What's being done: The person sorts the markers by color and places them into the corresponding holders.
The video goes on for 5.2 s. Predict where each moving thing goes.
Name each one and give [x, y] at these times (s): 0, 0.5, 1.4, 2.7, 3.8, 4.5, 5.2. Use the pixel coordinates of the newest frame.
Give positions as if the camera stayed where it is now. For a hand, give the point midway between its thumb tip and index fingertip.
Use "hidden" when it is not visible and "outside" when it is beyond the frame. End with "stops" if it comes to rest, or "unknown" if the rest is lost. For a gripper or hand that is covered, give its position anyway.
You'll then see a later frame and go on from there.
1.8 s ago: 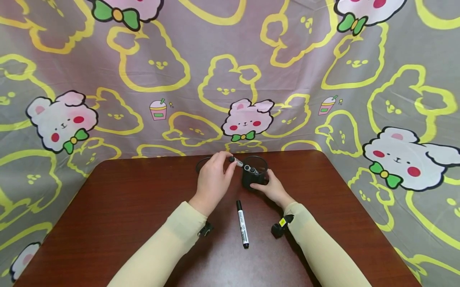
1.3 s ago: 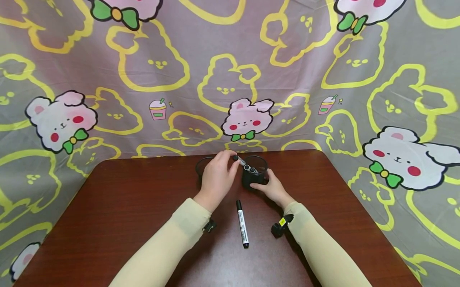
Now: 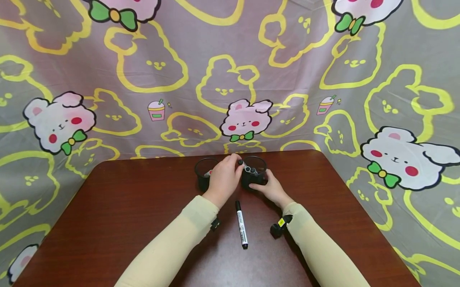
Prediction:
left hand: [242, 163] [243, 164] [245, 166] [246, 168] [238, 177] [236, 194] [233, 200]

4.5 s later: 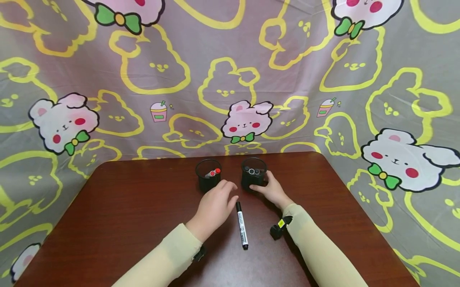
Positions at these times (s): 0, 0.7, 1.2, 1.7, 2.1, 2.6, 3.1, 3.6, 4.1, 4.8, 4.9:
left hand: [237, 194] [234, 201] [235, 209] [244, 226] [248, 234] [250, 238] [249, 238] [249, 235] [248, 238] [247, 242] [247, 242]

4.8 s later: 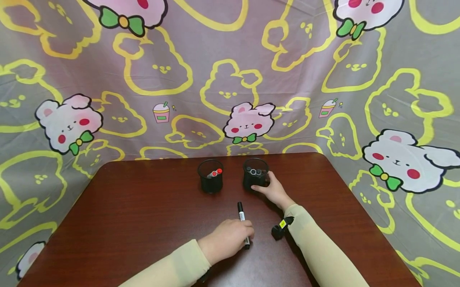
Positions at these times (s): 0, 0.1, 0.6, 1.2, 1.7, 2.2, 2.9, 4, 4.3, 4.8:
black-capped white marker: [244, 225] [244, 225] [244, 225] [244, 224] [243, 223] [243, 220] [238, 211] [235, 208] [233, 201] [234, 186]
left hand: [248, 242] [248, 242] [248, 243] [251, 248] [252, 248] [247, 239] [244, 223] [237, 209] [236, 201] [231, 189]

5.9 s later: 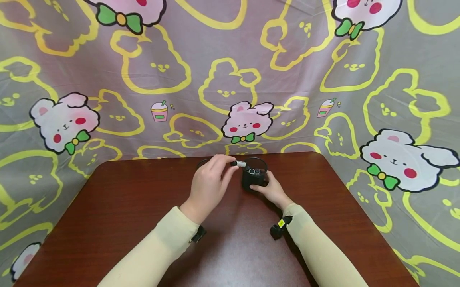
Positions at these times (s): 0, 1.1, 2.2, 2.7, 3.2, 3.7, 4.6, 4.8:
black-capped white marker: [239, 163] [244, 163] [247, 163] [249, 164] stops
left hand: [236, 165] [243, 165] [246, 164] [249, 164] [252, 165] stops

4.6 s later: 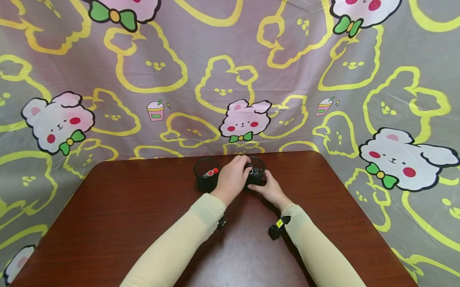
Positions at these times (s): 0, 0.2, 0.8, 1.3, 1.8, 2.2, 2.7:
left hand: [251, 165] [251, 166] [250, 166] [245, 167] [238, 173] [238, 178] [233, 186]

